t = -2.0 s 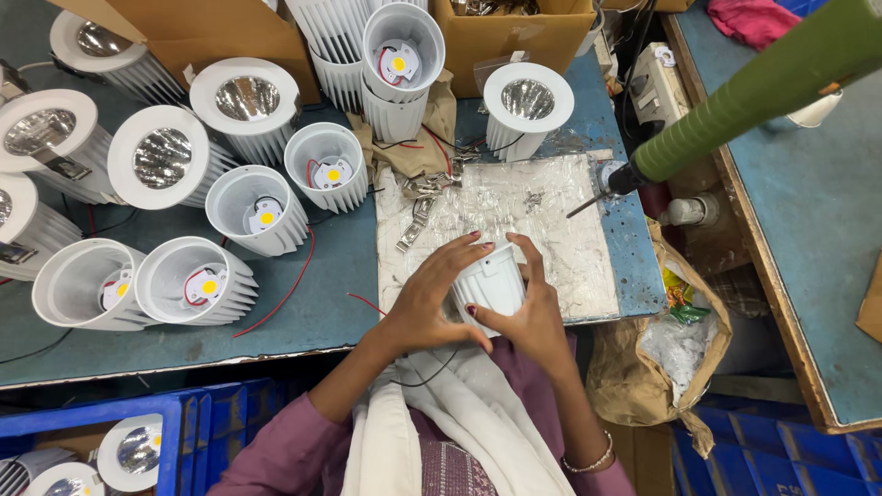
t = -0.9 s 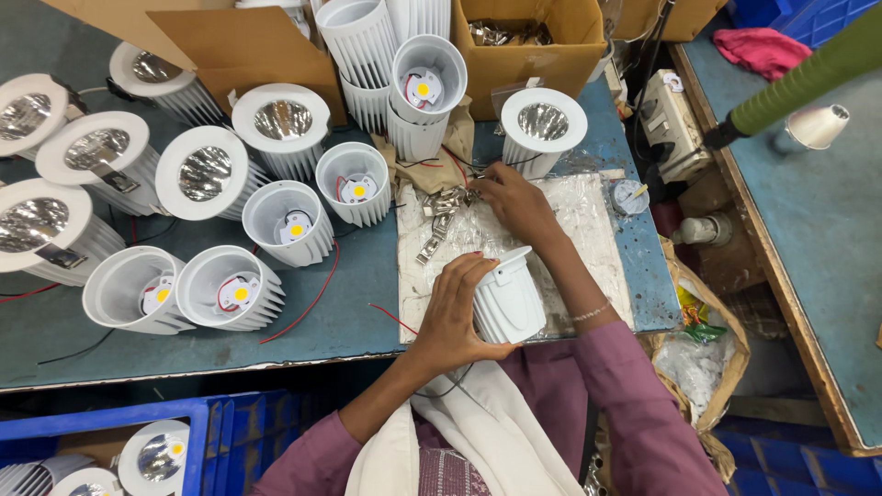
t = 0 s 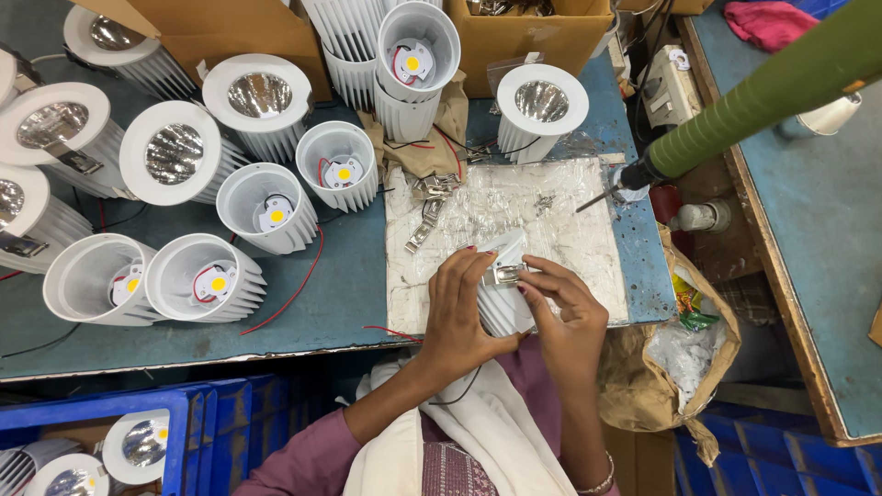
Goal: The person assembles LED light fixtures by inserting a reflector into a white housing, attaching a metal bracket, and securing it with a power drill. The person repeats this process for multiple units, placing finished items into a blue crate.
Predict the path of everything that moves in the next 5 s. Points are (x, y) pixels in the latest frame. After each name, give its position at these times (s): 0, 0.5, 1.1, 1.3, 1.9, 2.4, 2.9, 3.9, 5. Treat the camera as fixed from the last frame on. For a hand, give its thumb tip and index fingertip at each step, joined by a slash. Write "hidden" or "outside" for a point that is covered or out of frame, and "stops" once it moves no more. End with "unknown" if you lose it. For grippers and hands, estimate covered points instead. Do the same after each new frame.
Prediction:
small screw: hidden hidden hidden hidden hidden (537, 214) (522, 274) (500, 272) (496, 269)
left hand: (518, 336)/(489, 256) (523, 333)/(484, 259) (500, 333)/(482, 258) (480, 293)/(487, 260) (492, 261)/(493, 254) stops
right hand: (523, 290)/(526, 272) (503, 288)/(518, 274) (498, 288)/(514, 261) (497, 291)/(512, 262) (508, 286)/(512, 267) (535, 220)/(542, 212) (528, 276)/(524, 263) (503, 274)/(510, 266) (505, 276)/(503, 266)

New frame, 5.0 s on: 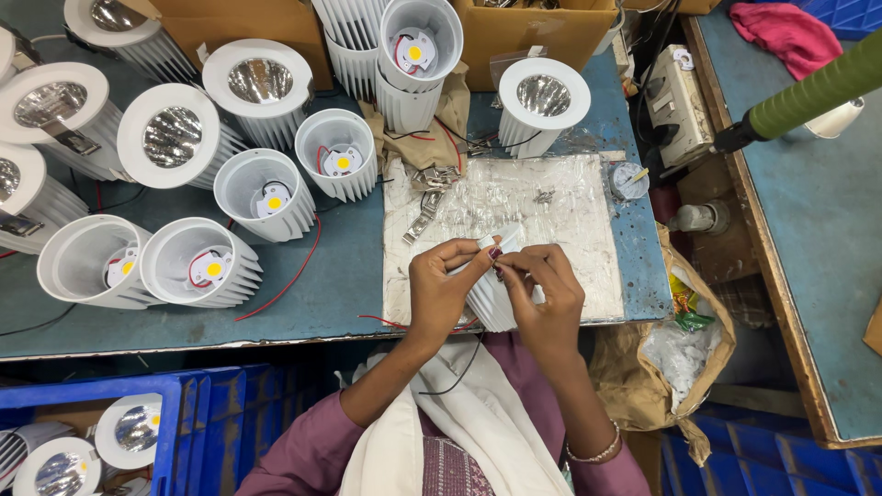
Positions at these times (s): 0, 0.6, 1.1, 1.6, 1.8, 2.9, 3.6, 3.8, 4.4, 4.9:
green electric screwdriver: (806, 99) (806, 99) (766, 223) (739, 309) (734, 311) (693, 295) (715, 200) (739, 219) (798, 160) (850, 139)
right hand: (505, 269)/(503, 258) (713, 128)/(838, 137) (870, 197)/(800, 144) outside/(736, 277) outside/(724, 256) (814, 436)/(653, 236) (788, 282)/(631, 194) (809, 337)/(639, 210) outside/(732, 190) (468, 325)/(538, 264)

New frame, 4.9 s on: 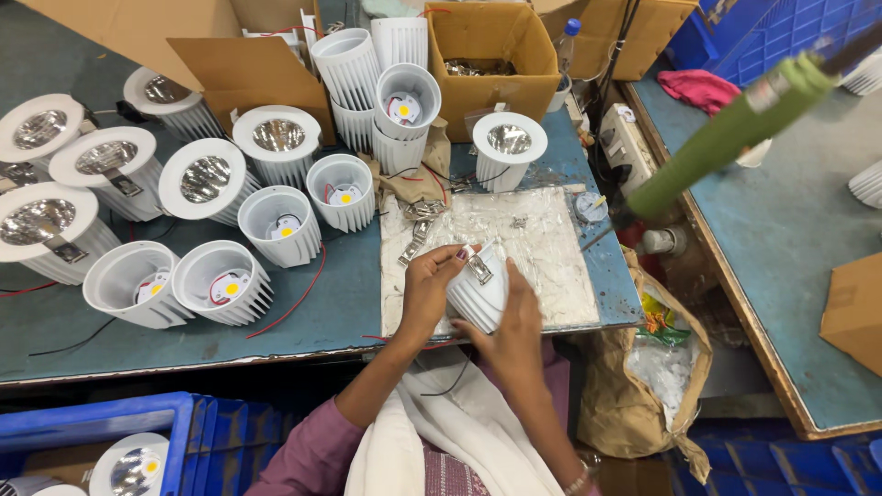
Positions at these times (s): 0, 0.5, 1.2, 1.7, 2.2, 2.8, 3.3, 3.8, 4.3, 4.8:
white LED fixture with reflector: (480, 287) (500, 282) (479, 284) stops
green electric screwdriver: (717, 141) (717, 141) (717, 141) (677, 97) (713, 174) (687, 209) (667, 187) (667, 196) (662, 194) (657, 185)
left hand: (465, 256)/(478, 250) (488, 361)/(468, 229) (481, 324)/(467, 249) (478, 297)/(485, 224) (491, 283)/(482, 221) stops
right hand: (457, 325)/(510, 263) (547, 286)/(501, 268) (631, 234)/(630, 226) (678, 141)/(669, 73) (737, 172)/(692, 147) (769, 239)/(680, 168) (754, 223)/(642, 154) (623, 216)/(609, 173) (605, 198)/(594, 162) (717, 248)/(594, 175)

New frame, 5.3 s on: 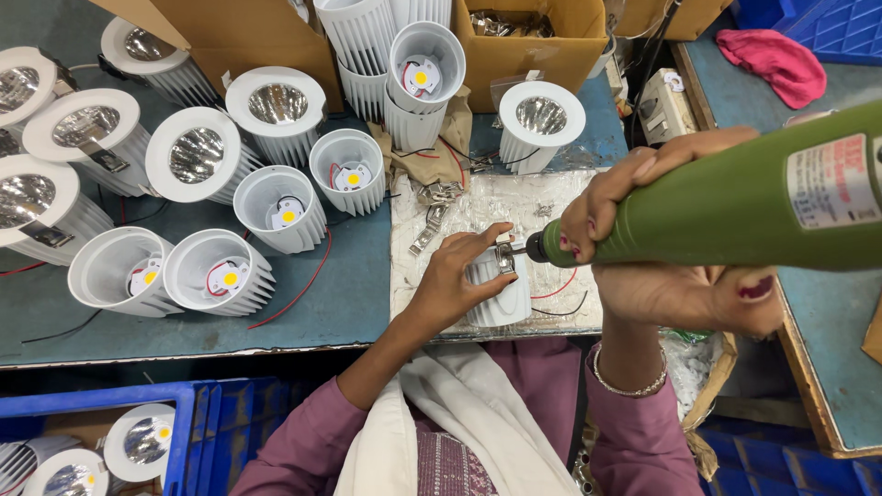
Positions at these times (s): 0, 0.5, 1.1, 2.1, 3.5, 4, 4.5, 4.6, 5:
white LED fixture with reflector: (499, 284) (498, 285) (501, 315) (502, 300) (402, 355) outside outside outside outside
green electric screwdriver: (730, 204) (730, 188) (858, 212) outside stops
left hand: (512, 283)/(509, 222) (511, 284)/(509, 222) (513, 282)/(510, 215) (504, 288)/(505, 237) (383, 336)/(407, 320) outside outside outside outside
right hand: (789, 313)/(644, 175) (781, 284)/(627, 168) (864, 223)/(718, 152) (475, 315)/(525, 250) (444, 359)/(467, 304) (498, 289)/(510, 266) (495, 284)/(496, 274) stops

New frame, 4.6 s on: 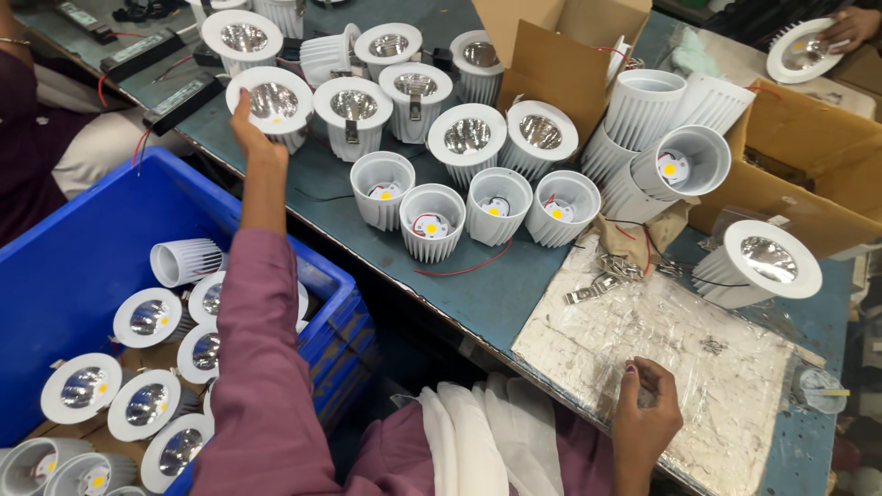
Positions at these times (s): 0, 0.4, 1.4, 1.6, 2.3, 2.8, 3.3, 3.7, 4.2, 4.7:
white LED fixture with reflector: (273, 109) (266, 97) (298, 96) (298, 96) hidden hidden hidden hidden hidden hidden
white ribbed housing with LED chip: (562, 208) (562, 208) (562, 208) (576, 202) (700, 432) (635, 407) (636, 427) (660, 452) (674, 469) (662, 471)
left hand: (240, 84)/(254, 77) (240, 63)/(227, 84) (586, 248)/(596, 158) (582, 236)/(585, 161) outside/(788, 409) (635, 384)/(660, 367) (652, 413)/(670, 390) (688, 454)/(712, 423) (679, 465)/(728, 433) (686, 469)/(726, 436)
right hand: (633, 370)/(638, 362) (637, 371)/(640, 363) (646, 372)/(649, 364) (643, 370)/(646, 362) (809, 426)/(746, 362) (774, 442)/(735, 398) (785, 450)/(762, 439) (773, 453)/(764, 440) (775, 459)/(764, 450) (760, 462)/(760, 460)

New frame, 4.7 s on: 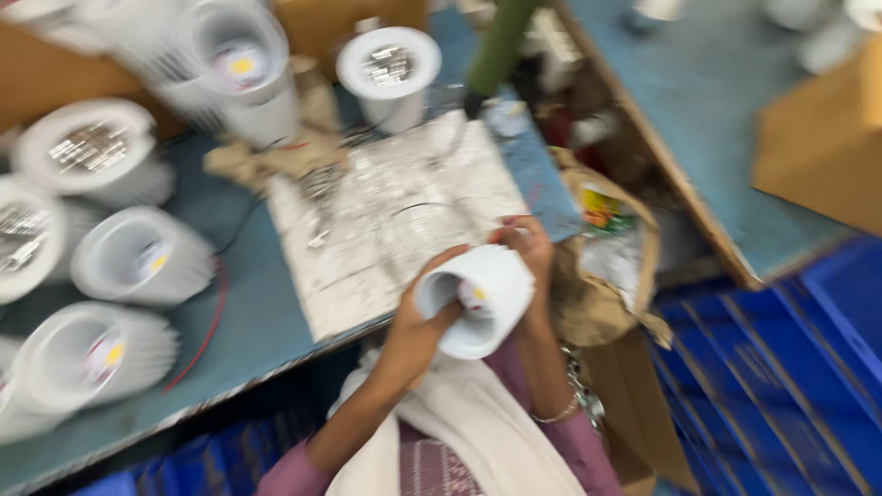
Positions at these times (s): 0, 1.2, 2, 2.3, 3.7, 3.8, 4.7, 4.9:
white ribbed housing with LED chip: (474, 300) (463, 308) (403, 283) (402, 278) (393, 279) (400, 278) (409, 261) (407, 261)
left hand: (466, 303)/(463, 250) (445, 295)/(449, 268) (378, 270)/(377, 239) (371, 267)/(370, 234) (398, 314)/(387, 232) (404, 314)/(397, 230) (392, 302)/(408, 222) (391, 301)/(408, 224)
right hand: (503, 227)/(504, 223) (506, 217)/(501, 222) (472, 243)/(460, 245) (437, 265)/(429, 244) (441, 299)/(438, 272) (415, 312)/(415, 277) (389, 305)/(394, 265) (387, 313)/(391, 267)

